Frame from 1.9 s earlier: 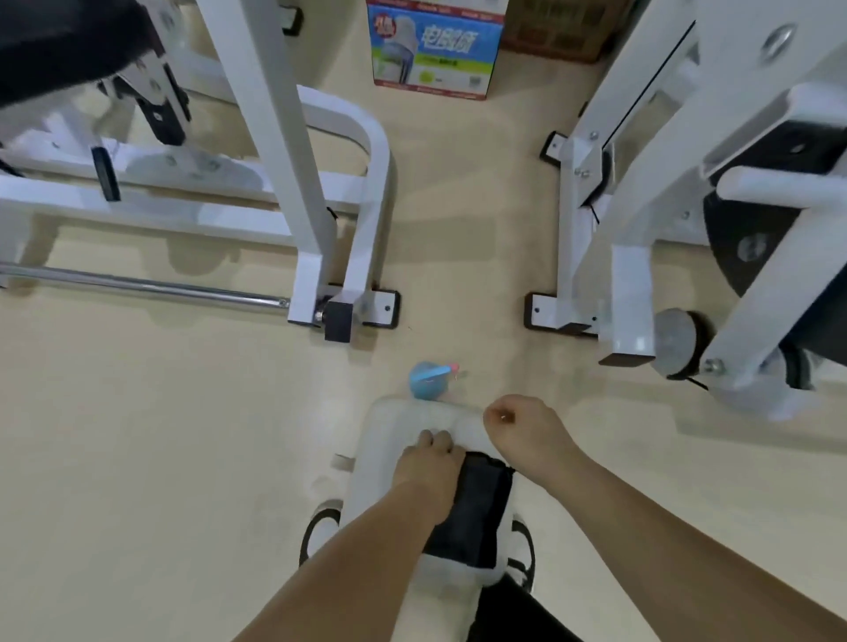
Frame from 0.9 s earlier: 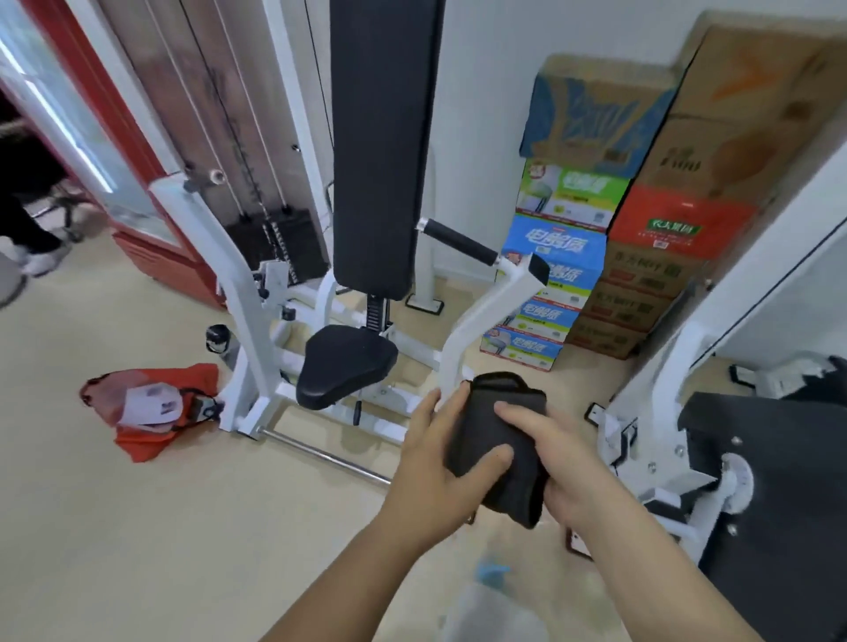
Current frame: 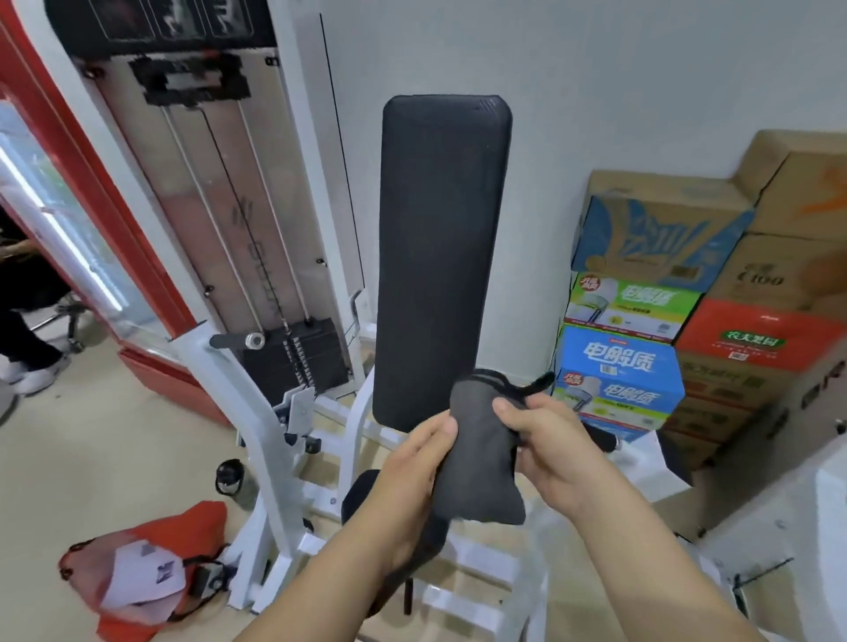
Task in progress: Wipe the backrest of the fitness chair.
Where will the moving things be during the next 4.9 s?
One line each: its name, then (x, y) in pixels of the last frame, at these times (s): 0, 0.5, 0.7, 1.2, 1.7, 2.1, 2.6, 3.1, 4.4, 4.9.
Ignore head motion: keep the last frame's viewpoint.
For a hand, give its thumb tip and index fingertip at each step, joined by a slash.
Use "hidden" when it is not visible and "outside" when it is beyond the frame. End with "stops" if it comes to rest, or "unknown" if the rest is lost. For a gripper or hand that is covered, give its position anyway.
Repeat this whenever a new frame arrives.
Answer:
dark gray rag with yellow-green lining: (480, 450) (446, 303) (411, 228) (405, 93) (458, 120) (410, 99) (460, 65) (462, 60) (417, 70) (475, 78)
left hand: (458, 422)/(476, 411) (448, 286)/(434, 268) (421, 222)/(404, 217) (420, 124)/(410, 90) (471, 153)/(455, 118) (418, 134)/(407, 106) (460, 101)/(455, 67) (458, 96)/(459, 65) (413, 76)/(410, 77) (477, 121)/(489, 87)
right hand: (493, 410)/(486, 404) (476, 266)/(491, 250) (475, 183)/(480, 182) (493, 98)/(498, 92) (499, 103)/(502, 97) (497, 100)/(500, 96) (501, 99)/(492, 92) (521, 115)/(518, 120) (484, 107)/(495, 101) (515, 159)/(519, 148)

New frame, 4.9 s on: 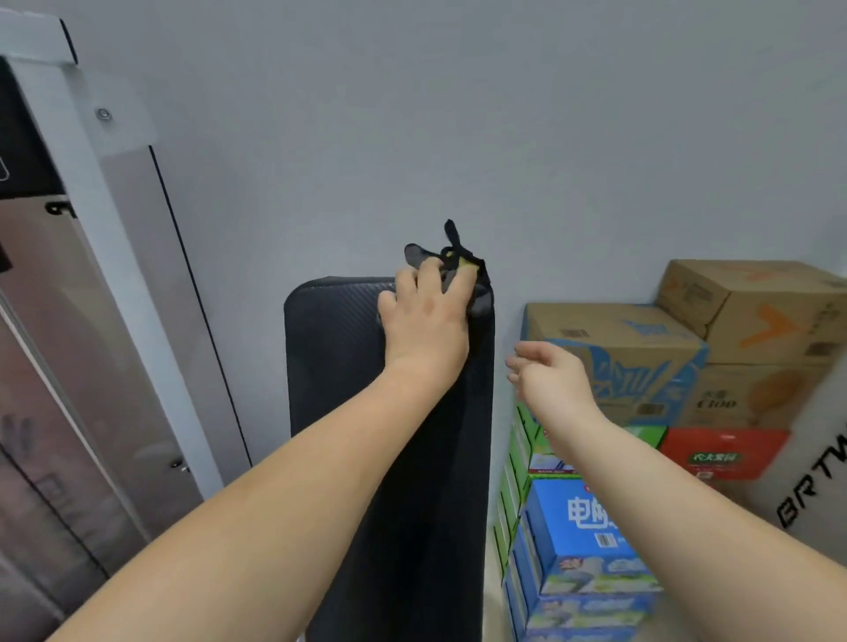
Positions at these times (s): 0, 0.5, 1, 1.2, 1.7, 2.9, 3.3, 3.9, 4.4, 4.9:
dark gray rag with yellow-green lining: (458, 277) (393, 395) (384, 505) (365, 463) (414, 442) (384, 621) (436, 405) (284, 380) (282, 347) (278, 375)
left hand: (450, 320)/(463, 274) (351, 413)/(386, 366) (348, 520)/(376, 479) (331, 458)/(357, 430) (375, 445)/(403, 409) outside/(379, 601) (414, 447)/(424, 387) (265, 415)/(267, 354) (291, 371)/(272, 331) (275, 355)/(284, 352)
right hand: (520, 373)/(513, 348) (474, 420)/(500, 391) (474, 407)/(490, 402) (472, 407)/(489, 406) (508, 452)/(485, 449) (470, 516)/(478, 488) (490, 537)/(490, 492) (360, 386)/(361, 344) (316, 341)/(326, 283) (288, 378)/(319, 281)

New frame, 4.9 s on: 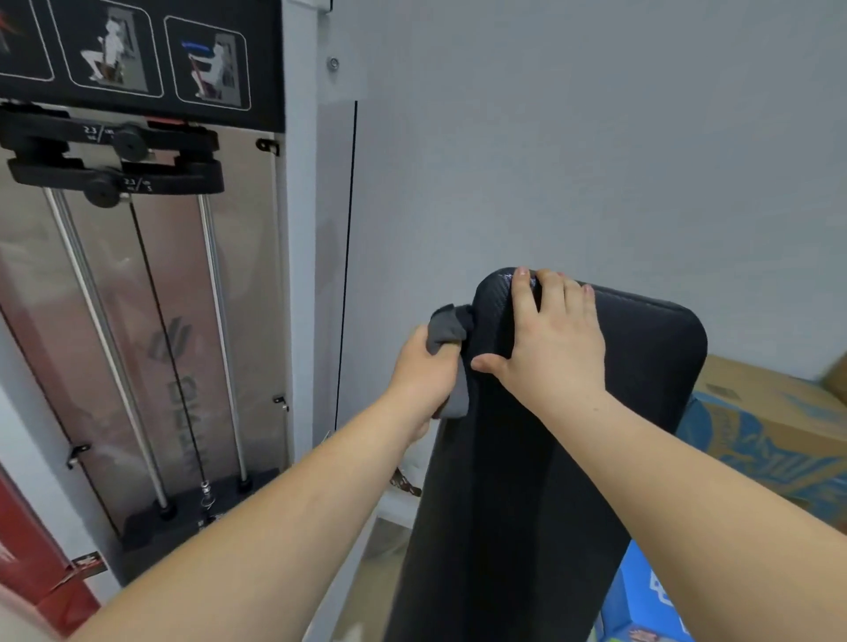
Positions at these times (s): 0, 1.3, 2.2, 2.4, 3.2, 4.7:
dark gray rag with yellow-green lining: (451, 351) (400, 551) (666, 562) (787, 537) (666, 467) (617, 577)
left hand: (456, 331)/(459, 329) (398, 535)/(410, 535) (677, 543)/(653, 508) (794, 587)/(797, 493) (622, 417)/(642, 345) (556, 504)/(567, 428)
right hand: (470, 358)/(528, 267) (462, 475)/(472, 416) (666, 526)/(630, 529) (758, 515)/(720, 514) (679, 441)/(663, 442) (633, 533)/(618, 541)

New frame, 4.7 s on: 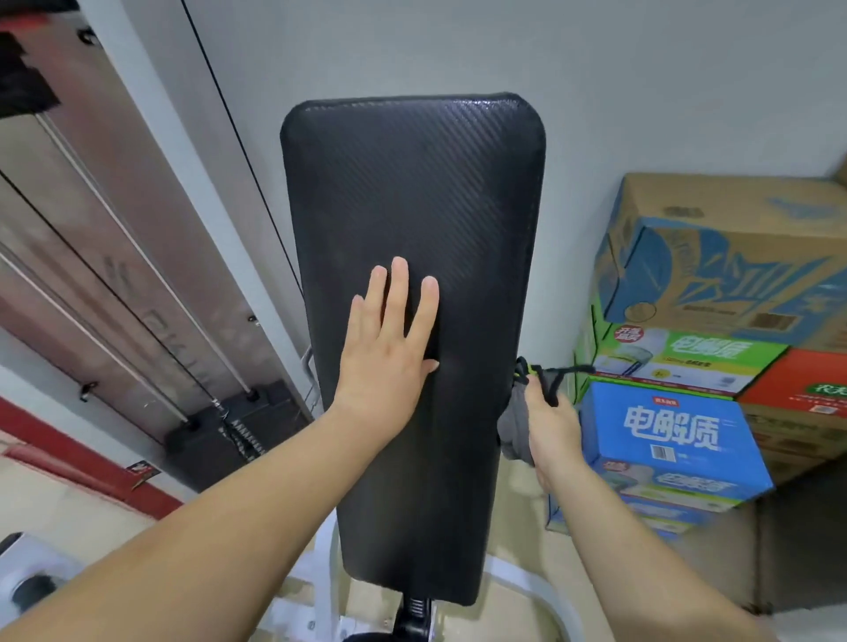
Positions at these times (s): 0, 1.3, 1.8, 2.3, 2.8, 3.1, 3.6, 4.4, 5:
dark gray rag with yellow-green lining: (521, 417) (381, 342) (383, 189) (415, 415) (410, 478) (370, 412) (384, 541) (498, 449) (406, 472)
left hand: (431, 357)/(420, 278) (412, 405)/(364, 290) (371, 234)/(352, 158) (366, 411)/(407, 385) (394, 501)/(402, 463) (355, 430)/(354, 394) (365, 545)/(381, 521) (484, 459)/(478, 429) (396, 489)/(387, 460)
right hand: (533, 374)/(529, 385) (371, 325)/(374, 329) (518, 266)/(524, 270) (485, 433)/(501, 425) (468, 477)/(506, 463) (468, 491)/(502, 466) (457, 520)/(492, 484) (487, 517)/(488, 491) (481, 550)/(492, 526)

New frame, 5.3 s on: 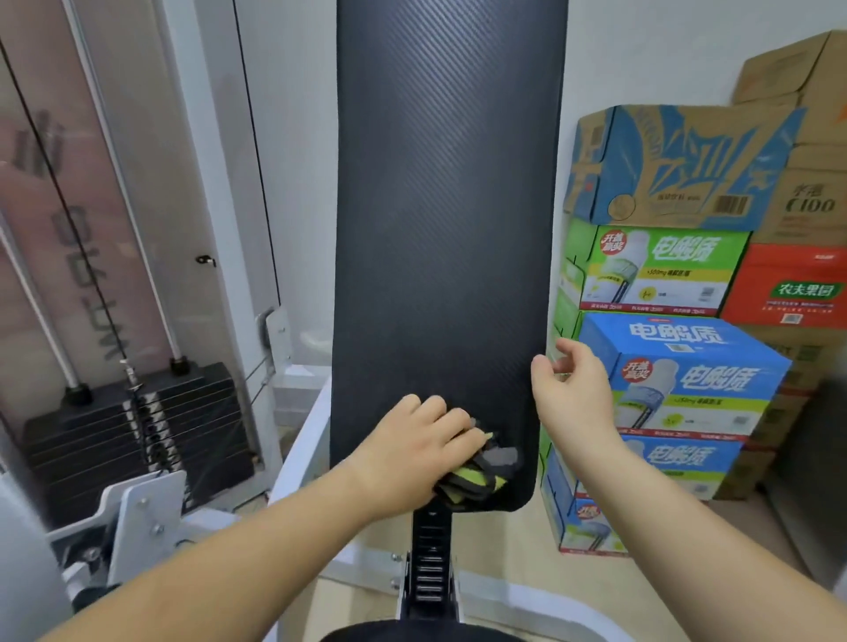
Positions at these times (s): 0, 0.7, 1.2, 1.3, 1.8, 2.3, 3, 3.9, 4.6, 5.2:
dark gray rag with yellow-green lining: (476, 470) (427, 413) (508, 554) (467, 551) (486, 558) (512, 485) (330, 305) (318, 70) (317, 372) (493, 406)
left hand: (432, 475)/(473, 438) (389, 439)/(408, 382) (467, 532)/(502, 507) (433, 519)/(469, 504) (445, 564)/(479, 517) (476, 498)/(502, 447) (343, 308)/(327, 291) (306, 90)/(321, 48) (307, 380)/(308, 342) (459, 431)/(496, 399)
right hand: (541, 354)/(554, 338) (542, 406)/(534, 391) (570, 460)/(560, 439) (561, 461)/(554, 442) (539, 449)/(537, 438) (558, 449)/(548, 432) (367, 248)/(373, 202) (367, 214)/(361, 178) (426, 336)/(421, 302) (547, 404)/(552, 367)

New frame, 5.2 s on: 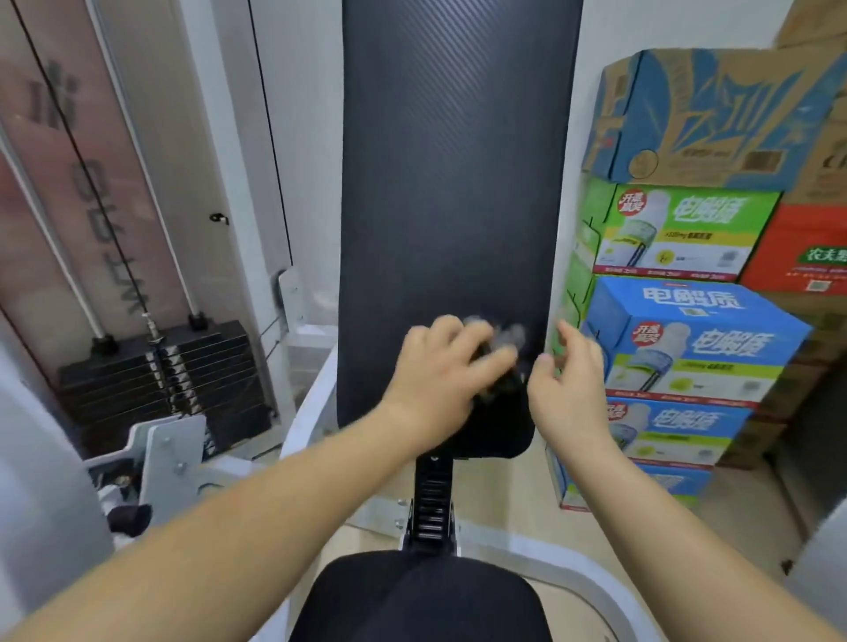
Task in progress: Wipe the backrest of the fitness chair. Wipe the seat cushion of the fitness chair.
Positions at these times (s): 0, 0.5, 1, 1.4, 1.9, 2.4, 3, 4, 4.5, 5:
dark gray rag with yellow-green lining: (495, 357) (328, 389) (494, 404) (595, 260) (571, 227) (478, 477) (380, 510) (477, 562) (414, 564) (441, 549)
left hand: (461, 380)/(498, 350) (329, 398)/(298, 374) (506, 422)/(486, 376) (493, 266)/(491, 191) (497, 252)/(491, 167) (423, 436)/(443, 387) (385, 531)/(380, 447) (471, 574)/(467, 535) (404, 578)/(411, 536) (436, 566)/(433, 548)
right hand: (548, 356)/(556, 321) (538, 400)/(540, 369) (519, 396)/(511, 386) (600, 220)/(622, 227) (574, 194)/(568, 204) (514, 464)/(511, 476) (405, 466)/(389, 496) (528, 588)/(520, 614) (509, 585)/(511, 574) (526, 591)/(518, 576)

